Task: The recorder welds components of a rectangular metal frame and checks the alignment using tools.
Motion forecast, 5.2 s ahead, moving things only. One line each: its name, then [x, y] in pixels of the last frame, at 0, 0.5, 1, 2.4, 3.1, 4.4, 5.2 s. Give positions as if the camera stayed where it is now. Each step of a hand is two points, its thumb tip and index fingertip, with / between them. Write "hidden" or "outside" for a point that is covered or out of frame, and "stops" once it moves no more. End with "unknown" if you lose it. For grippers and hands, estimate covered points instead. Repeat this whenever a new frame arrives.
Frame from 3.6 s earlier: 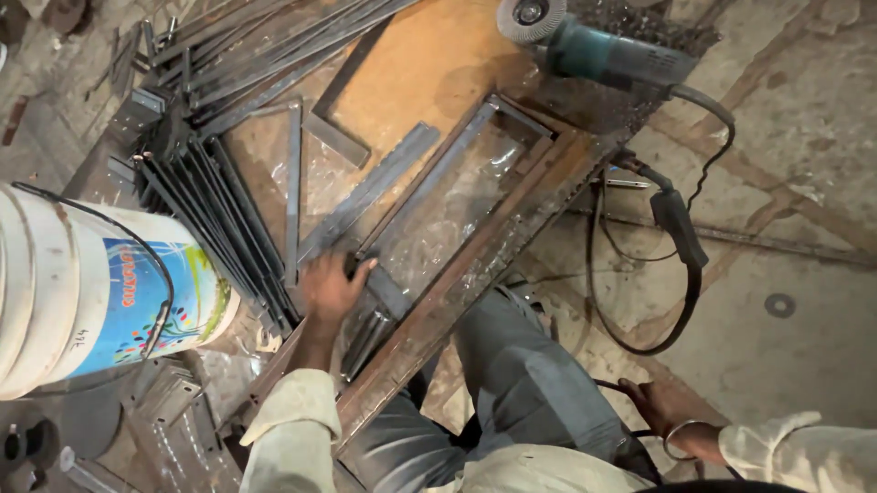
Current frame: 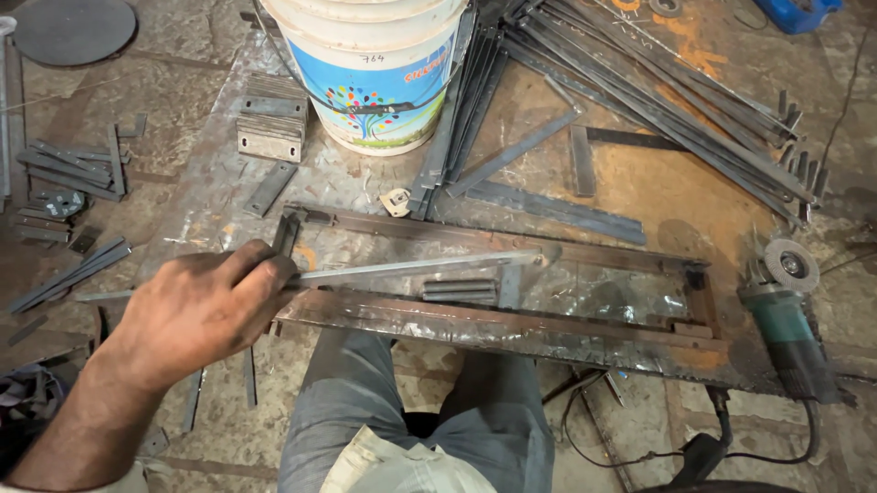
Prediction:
L-shaped welded bar with round pin: [391, 270] [397, 299] [413, 332] [314, 186] [247, 151] [223, 195] [404, 206]
steel try square: [610, 137] [610, 137] [610, 137] [610, 137] [587, 115] [553, 176] [576, 170]
left hand: [282, 300]/[277, 271] [296, 339]/[284, 296] [300, 368]/[292, 320] [355, 225]/[368, 213] [287, 231]/[299, 228] [257, 252]/[277, 255] [407, 277]/[413, 280]
right hand: outside/[643, 465] [693, 389]/[663, 311] [692, 338]/[570, 282] [528, 346]/[534, 346] [561, 149]/[580, 161] [548, 193]/[550, 184] [469, 243]/[470, 228]

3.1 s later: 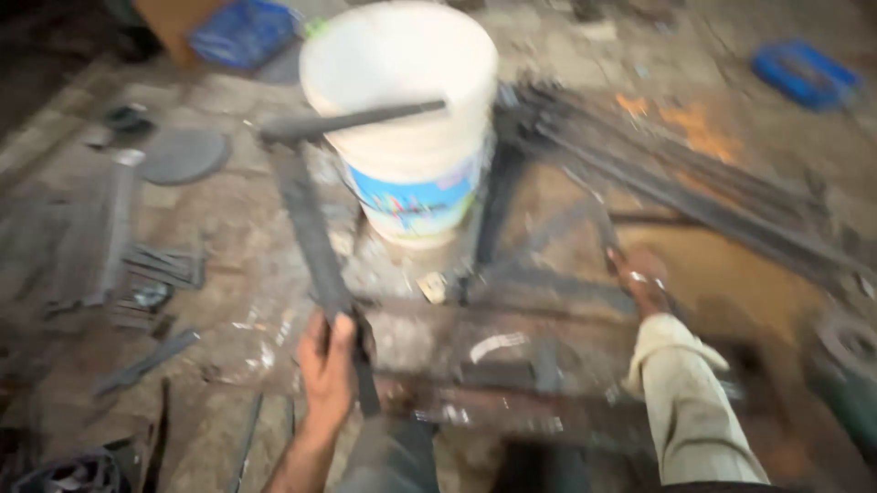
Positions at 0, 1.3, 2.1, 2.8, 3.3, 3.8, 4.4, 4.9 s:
L-shaped welded bar with round pin: [319, 253] [295, 288] [443, 304] [484, 316] [484, 325] stops
steel try square: [633, 220] [592, 288] [587, 301] [623, 321] [625, 329] [633, 331] [645, 334] [650, 330]
left hand: [341, 321]/[351, 318] [313, 338]/[330, 342] [442, 372]/[448, 376] [470, 395]/[468, 363] [468, 401]/[478, 375] stops
right hand: [607, 252]/[628, 264] [590, 296]/[593, 286] [502, 343]/[504, 329] [490, 354]/[503, 317] [490, 359]/[506, 322] [497, 361]/[509, 320] stops

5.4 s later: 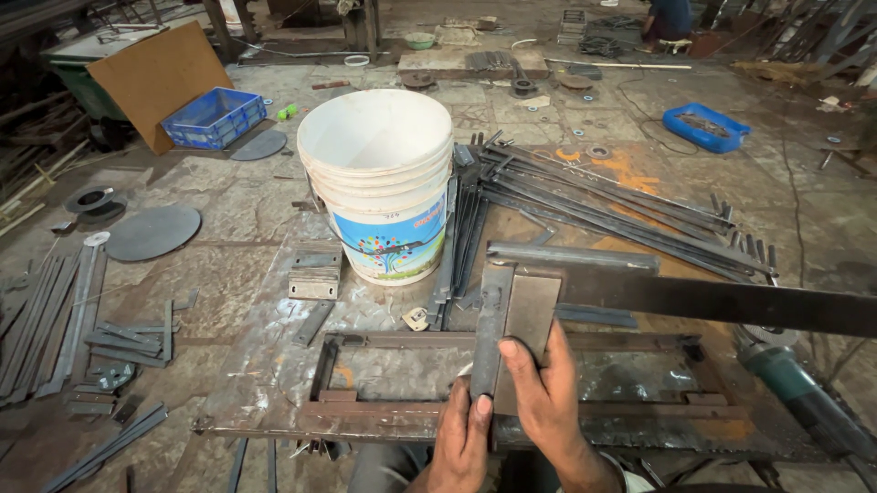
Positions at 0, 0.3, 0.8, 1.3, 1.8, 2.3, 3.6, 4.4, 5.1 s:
L-shaped welded bar with round pin: [489, 331] [489, 338] [447, 308] [265, 469] [327, 468] [309, 476] [264, 349] [509, 322] [531, 331]
steel try square: [630, 292] [637, 296] [662, 312] [588, 367] [516, 370] [494, 360] [497, 335] [672, 306] [692, 314]
left hand: [481, 398]/[486, 382] [485, 407]/[480, 378] [425, 370]/[413, 356] [279, 485]/outside [326, 470]/[327, 479] [308, 485]/[311, 486] [261, 381]/[279, 396] [501, 362]/[502, 371] [526, 374]/[521, 379]
right hand: [509, 343]/[512, 314] [513, 349]/[519, 317] [561, 348]/[569, 333] [564, 403]/[566, 402] [496, 423]/[504, 423] [485, 430]/[490, 429] [452, 398]/[454, 384] [537, 348]/[546, 314] [557, 352]/[562, 319]

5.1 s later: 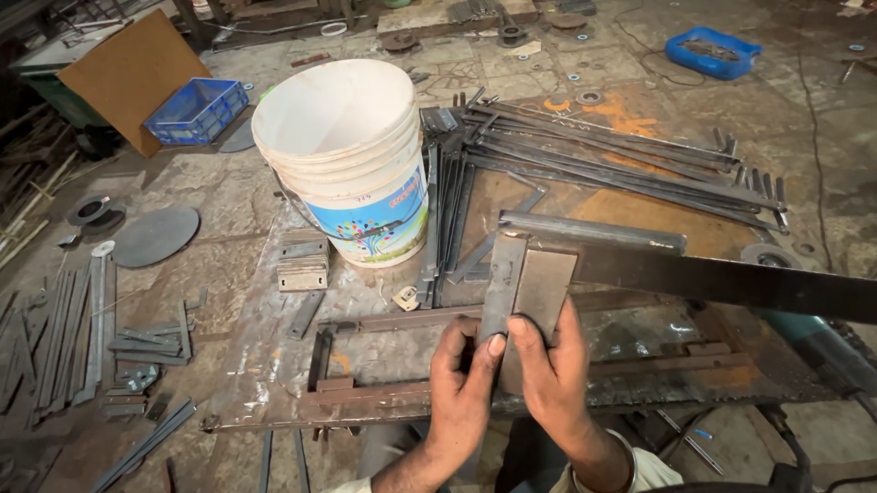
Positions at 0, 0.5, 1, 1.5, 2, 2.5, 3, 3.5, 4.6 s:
L-shaped welded bar with round pin: [499, 301] [491, 304] [493, 306] [484, 309] [483, 309] [459, 294] [385, 295] [453, 277] [525, 315]
steel try square: [637, 271] [629, 270] [633, 272] [634, 273] [630, 277] [621, 263] [586, 309] [684, 190] [484, 215]
left hand: [497, 341]/[494, 345] [492, 342]/[490, 348] [494, 344]/[491, 349] [486, 348]/[489, 344] [486, 346]/[488, 345] [457, 330]/[459, 329] [374, 294]/[384, 299] [453, 301]/[460, 301] [516, 344]/[512, 345]
right hand: [520, 320]/[525, 288] [513, 322]/[519, 288] [514, 324]/[519, 289] [510, 325]/[518, 289] [509, 323]/[519, 289] [532, 321]/[529, 305] [543, 343]/[548, 348] [689, 310]/[712, 291] [588, 293]/[578, 269]

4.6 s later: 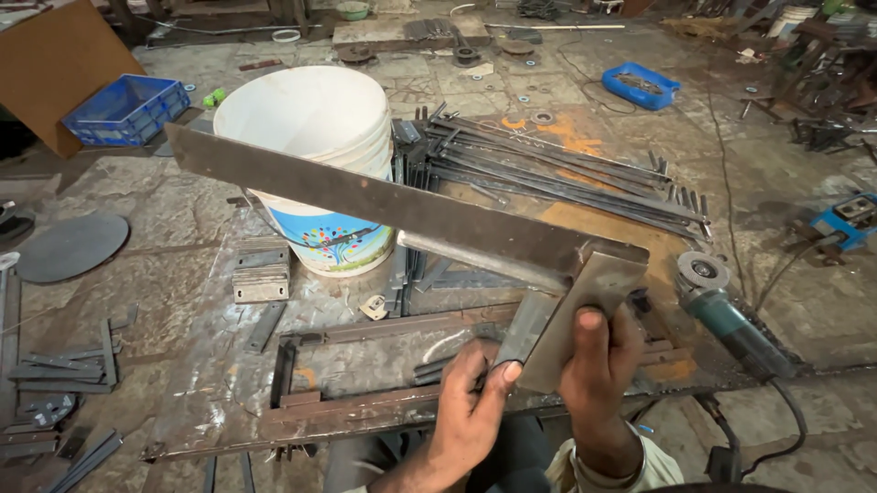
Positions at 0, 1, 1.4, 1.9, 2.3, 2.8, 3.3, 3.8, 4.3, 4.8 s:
L-shaped welded bar with round pin: [521, 336] [523, 337] [525, 339] [532, 341] [491, 332] [336, 367] [216, 387] [397, 240] [514, 193] [474, 230]
steel try square: [480, 230] [483, 214] [484, 214] [498, 208] [620, 203] [603, 257] [573, 226] [600, 228] [607, 239] [607, 239]
left hand: [512, 367]/[507, 368] [516, 367]/[504, 366] [517, 368]/[506, 366] [522, 371]/[508, 367] [480, 363]/[460, 342] [332, 406]/[333, 399] [263, 405]/[258, 419] [399, 263]/[392, 272] [515, 197]/[496, 203] [501, 212]/[495, 213]
right hand: [594, 315]/[578, 288] [600, 307]/[585, 306] [600, 305]/[581, 300] [606, 307]/[589, 286] [674, 320]/[652, 298] [627, 283]/[621, 281] [603, 237]/[598, 242] [621, 249]/[627, 252] [577, 336]/[603, 312] [585, 366]/[610, 354]

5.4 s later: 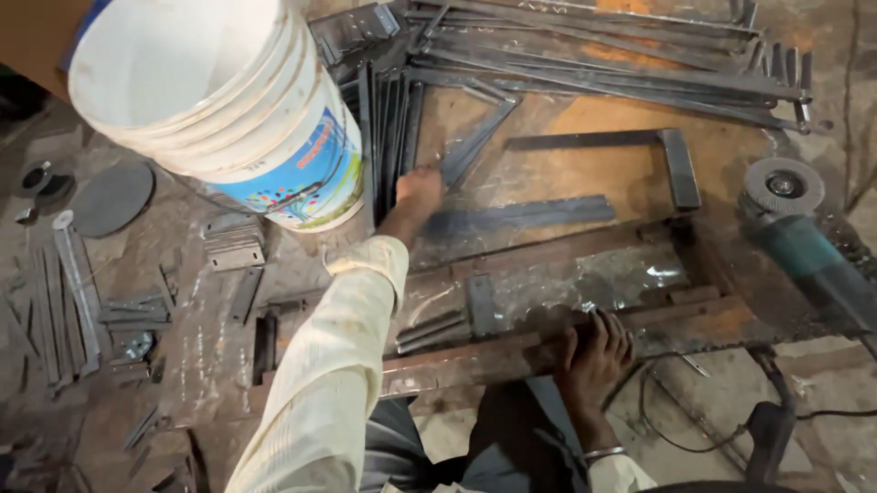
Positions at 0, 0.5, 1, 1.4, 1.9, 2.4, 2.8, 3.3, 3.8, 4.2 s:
L-shaped welded bar with round pin: [455, 162] [462, 173] [455, 180] stops
flat steel strip: [521, 219] [521, 219] [521, 219] [521, 219] [521, 220] [551, 217] [555, 215] [596, 160] [496, 309] [500, 328]
right hand: [570, 329]/[595, 312] [568, 333]/[589, 319] [571, 330]/[591, 318] [572, 317]/[599, 303] [521, 235]/[526, 206] [564, 238]/[567, 209] [549, 236]/[555, 217] [564, 190]/[570, 178] [485, 336]/[493, 309] [480, 348]/[485, 324]

